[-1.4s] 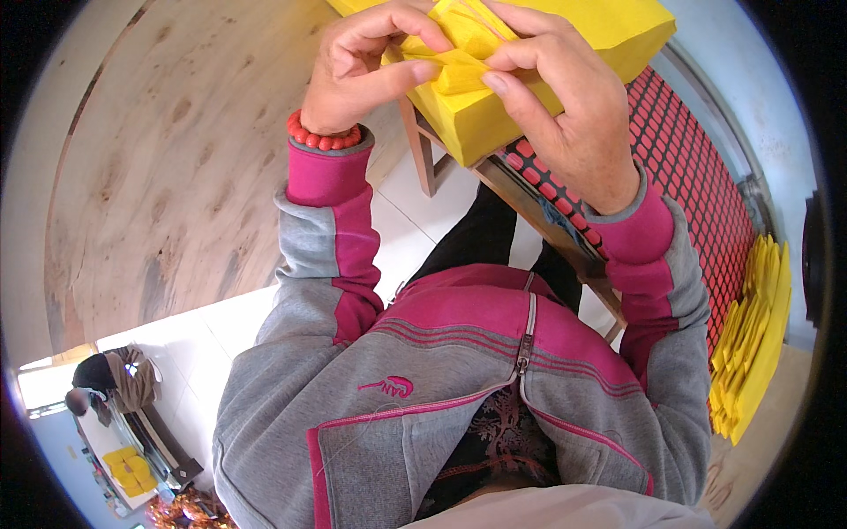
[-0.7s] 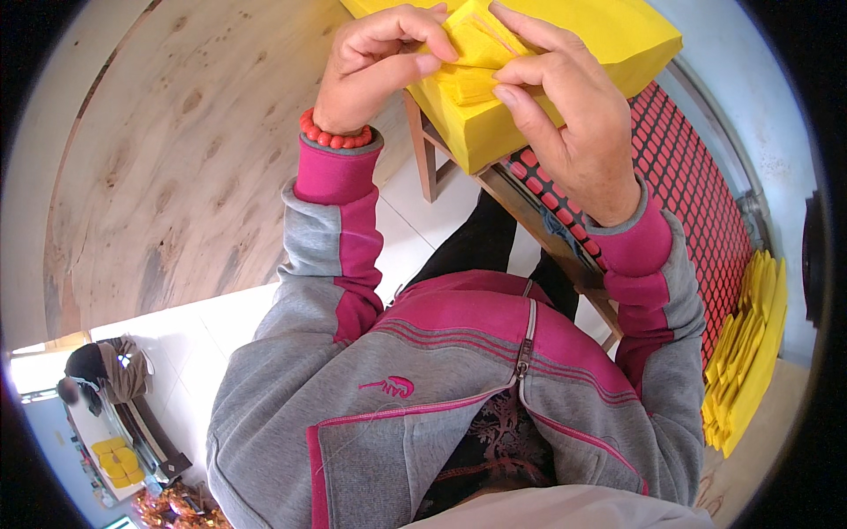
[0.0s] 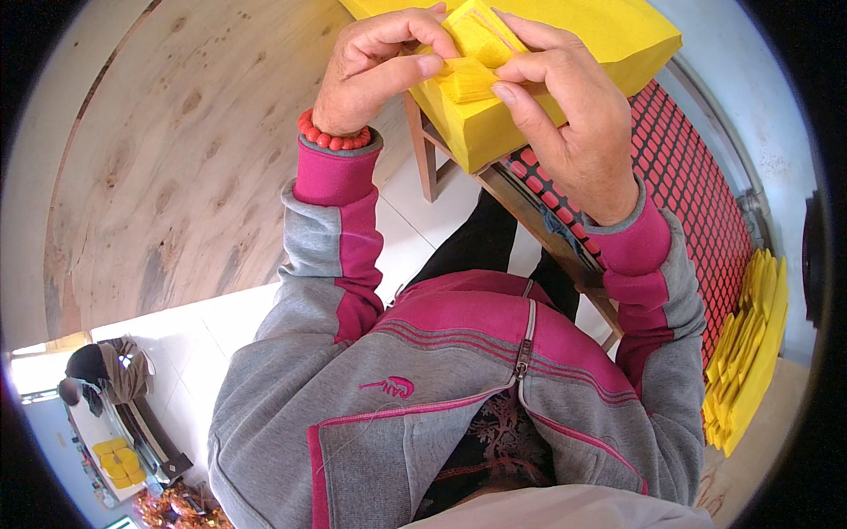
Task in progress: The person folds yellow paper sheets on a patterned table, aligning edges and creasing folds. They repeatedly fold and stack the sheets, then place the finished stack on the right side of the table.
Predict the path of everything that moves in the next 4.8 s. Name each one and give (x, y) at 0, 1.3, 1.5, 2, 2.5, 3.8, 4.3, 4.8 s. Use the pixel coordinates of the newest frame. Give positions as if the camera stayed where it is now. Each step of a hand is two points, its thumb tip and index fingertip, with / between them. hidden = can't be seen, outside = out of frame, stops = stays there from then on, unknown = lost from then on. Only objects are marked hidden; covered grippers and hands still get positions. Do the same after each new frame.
bunch of yellow paper sheets: (482, 44) (482, 43) (482, 43) (529, 28) (578, 13) (641, 129) (658, 204) (645, 222)
left hand: (412, 66)/(428, 57) (410, 62)/(427, 46) (416, 72)/(432, 51) (476, 76)/outside (461, 56)/(496, 33) (638, 270)/(668, 265) (676, 321)/(673, 311) (675, 210)/(687, 187)
right hand: (506, 88)/(518, 70) (508, 85)/(520, 72) (510, 86)/(521, 72) (579, 43)/(609, 8) (694, 19)/(697, 13) (719, 123)/(702, 94) (709, 208)/(701, 196) (704, 210)/(697, 199)

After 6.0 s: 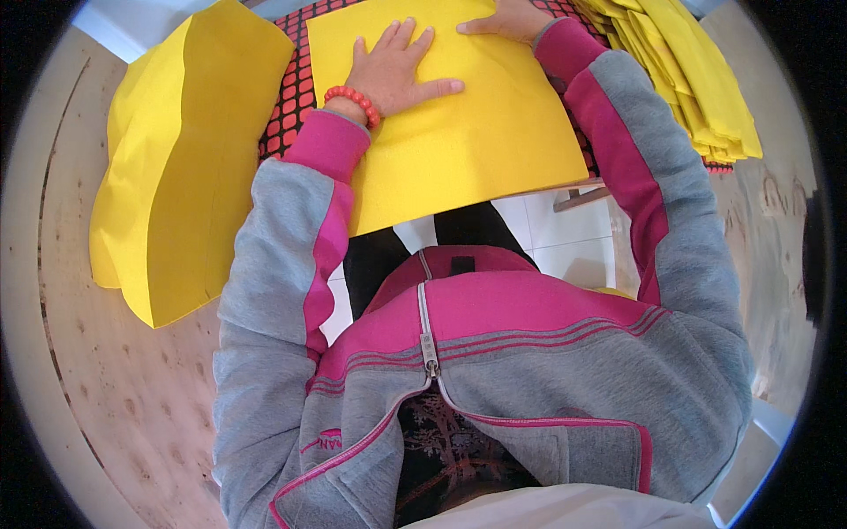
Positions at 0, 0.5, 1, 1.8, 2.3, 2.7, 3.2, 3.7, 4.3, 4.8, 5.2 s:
bunch of yellow paper sheets: (443, 112) (448, 108) (435, 101) (442, 94) (446, 95) (454, 95) (452, 100) (455, 91) (461, 99) stops
left hand: (453, 90)/(424, 30) (457, 86)/(422, 27) (478, 144)/(486, 100) (456, 88)/(445, 44) (458, 84)/(444, 39) (449, 86)/(432, 44) (453, 98)/(446, 53) (448, 99)/(441, 53) (450, 107)/(445, 59) (472, 126)/(472, 70) (471, 122)/(469, 66)
right hand: (467, 30)/(468, 18) (497, 63)/(497, 53) (497, 80)/(502, 59) (503, 41)/(500, 51) (487, 18)/(496, 17) (489, 14)/(500, 23) (488, 27)/(498, 20) outside/(493, 4) (544, 39)/(542, 52) (545, 59)/(552, 60) (547, 79)/(558, 72)

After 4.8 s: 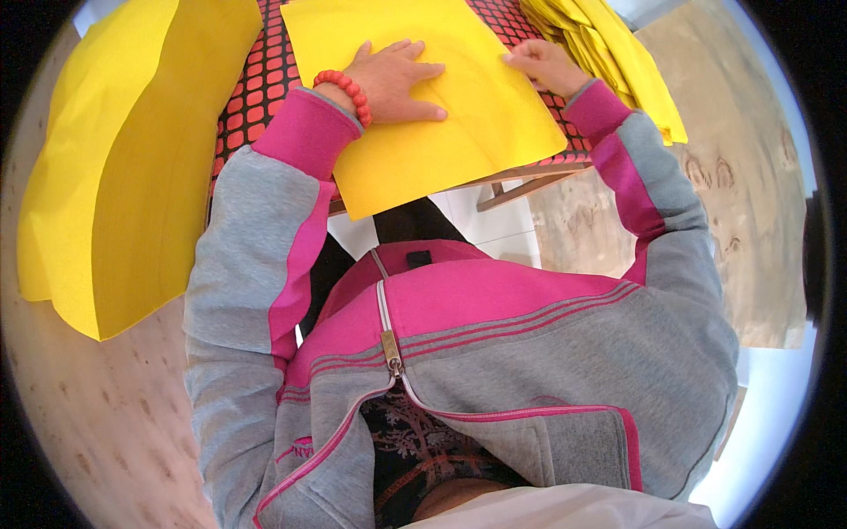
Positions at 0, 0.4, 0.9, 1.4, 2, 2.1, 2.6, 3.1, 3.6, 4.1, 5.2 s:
bunch of yellow paper sheets: (421, 93) (419, 93) (420, 90) (418, 89) (421, 93) (421, 95) (421, 96) (428, 84) (421, 42) (414, 87) (438, 91)
left hand: (436, 116)/(435, 66) (435, 112)/(433, 62) (432, 114)/(427, 63) (429, 112)/(421, 61) (426, 109)/(419, 59) (425, 110)/(419, 58) (420, 110)/(418, 57) (423, 115)/(418, 60) (401, 83)/(390, 30) (469, 157)/(466, 96) (356, 148)/(378, 133)
right hand: (500, 62)/(504, 63) (501, 79)/(512, 73) (481, 18)/(476, 28) (463, 21)/(468, 21) (477, 13)/(473, 24) (483, 22)/(483, 34) (494, 40)/(493, 49) (471, 27)/(473, 39) (484, 19)/(483, 17) (491, 73)/(478, 66) (490, 159)/(491, 127)

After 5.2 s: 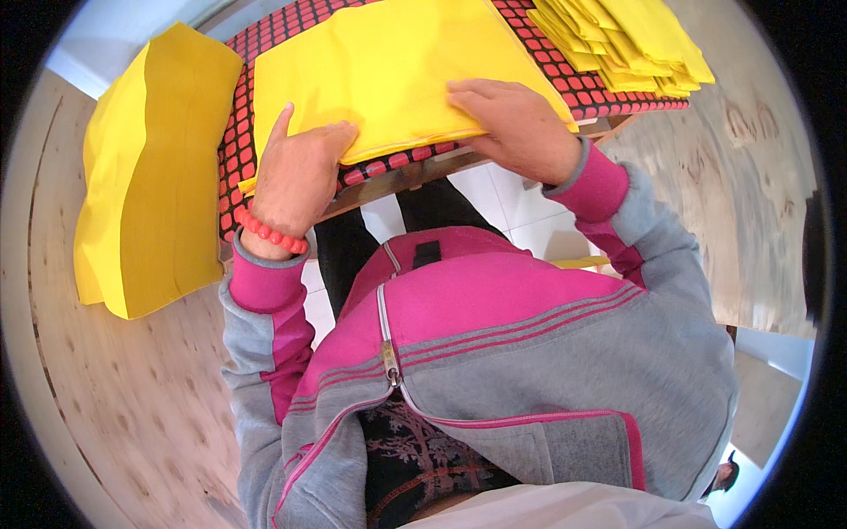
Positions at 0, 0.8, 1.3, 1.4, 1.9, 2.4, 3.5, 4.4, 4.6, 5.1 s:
bunch of yellow paper sheets: (390, 79) (390, 85) (385, 71) (384, 66) (382, 60) (385, 62) (369, 71) (393, 61) stops
left hand: (326, 151)/(347, 133) (278, 180)/(287, 162) (265, 156)/(271, 145) (258, 143)/(267, 127) (259, 108)/(258, 120) (263, 114)/(255, 113) (457, 110)/(434, 54) (428, 117)/(421, 68) (429, 118)/(417, 70) (432, 118)/(418, 61)
right hand: (467, 134)/(457, 101) (537, 126)/(528, 103) (541, 103)/(531, 84) (539, 79)/(528, 66) (515, 38)/(514, 40) (506, 35)/(512, 23) (514, 44)/(514, 24) (392, 135)/(388, 85) (396, 139)/(408, 78) (482, 121)/(508, 71)

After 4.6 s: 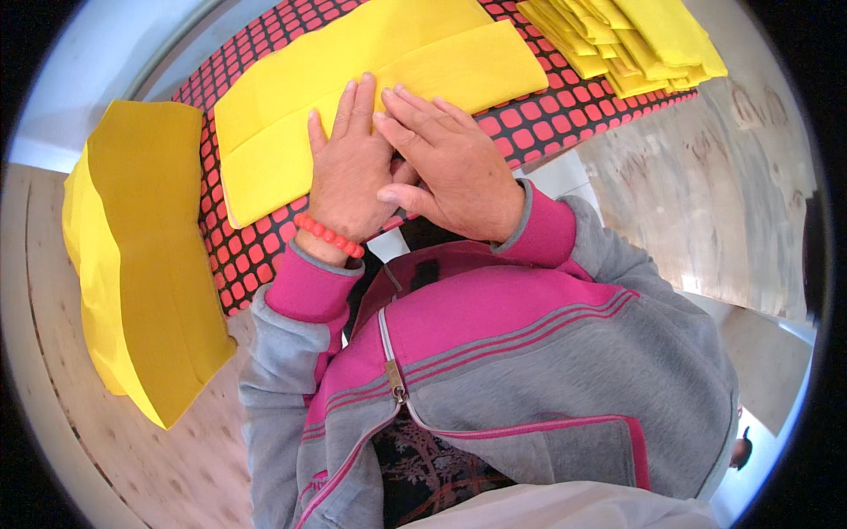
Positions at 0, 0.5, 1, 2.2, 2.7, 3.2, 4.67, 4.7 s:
bunch of yellow paper sheets: (368, 93) (370, 92) (352, 92) (351, 95) (355, 95) (346, 89) (382, 218) (381, 215)
left hand: (418, 153)/(396, 95) (422, 153)/(397, 86) (422, 143)/(398, 86) (366, 182)/(328, 125) (309, 209)/(268, 167) (269, 191)/(277, 154) (334, 281)/(353, 241) (334, 282)/(355, 241)
right hand: (385, 194)/(387, 117) (479, 151)/(503, 85) (424, 140)/(416, 93) (382, 172)/(364, 128) (487, 126)/(488, 76) (471, 107)/(446, 62) (444, 143)/(410, 102) (440, 145)/(400, 112)

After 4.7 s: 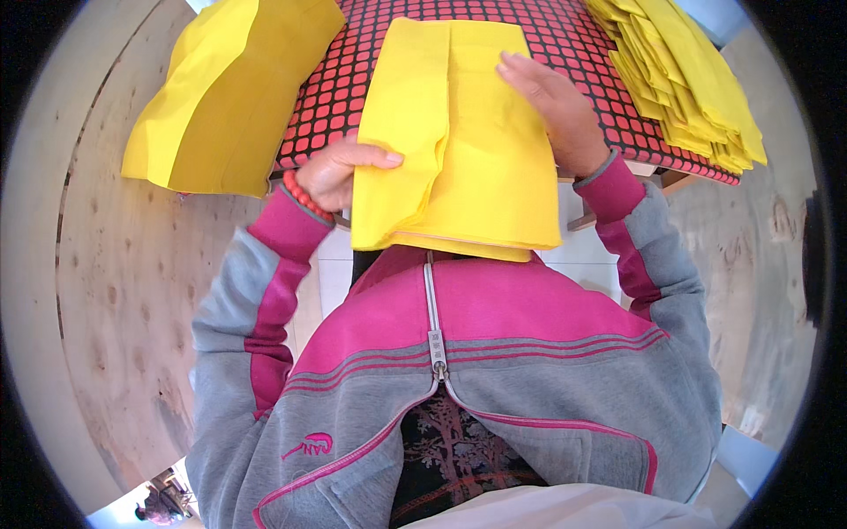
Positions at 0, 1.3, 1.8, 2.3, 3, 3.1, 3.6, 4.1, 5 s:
bunch of yellow paper sheets: (455, 132) (467, 89) (476, 86) (473, 81) (461, 73) (460, 72) (458, 72) (453, 75) (454, 81)
left hand: (396, 156)/(424, 146) (432, 134)/(426, 89) (417, 136)/(415, 111) (387, 127)/(406, 98) (344, 94)/(349, 83) (344, 89)/(348, 79) (343, 86)/(336, 94) (339, 84)/(325, 66) (514, 116)/(501, 61)
right hand: (518, 111)/(501, 69) (517, 123)/(515, 116) (515, 130)/(517, 123) (595, 138)/(580, 113) (585, 82)/(585, 76) (586, 78)/(588, 77) (580, 71)/(587, 71) (577, 68)/(581, 52) (582, 71)/(584, 53)

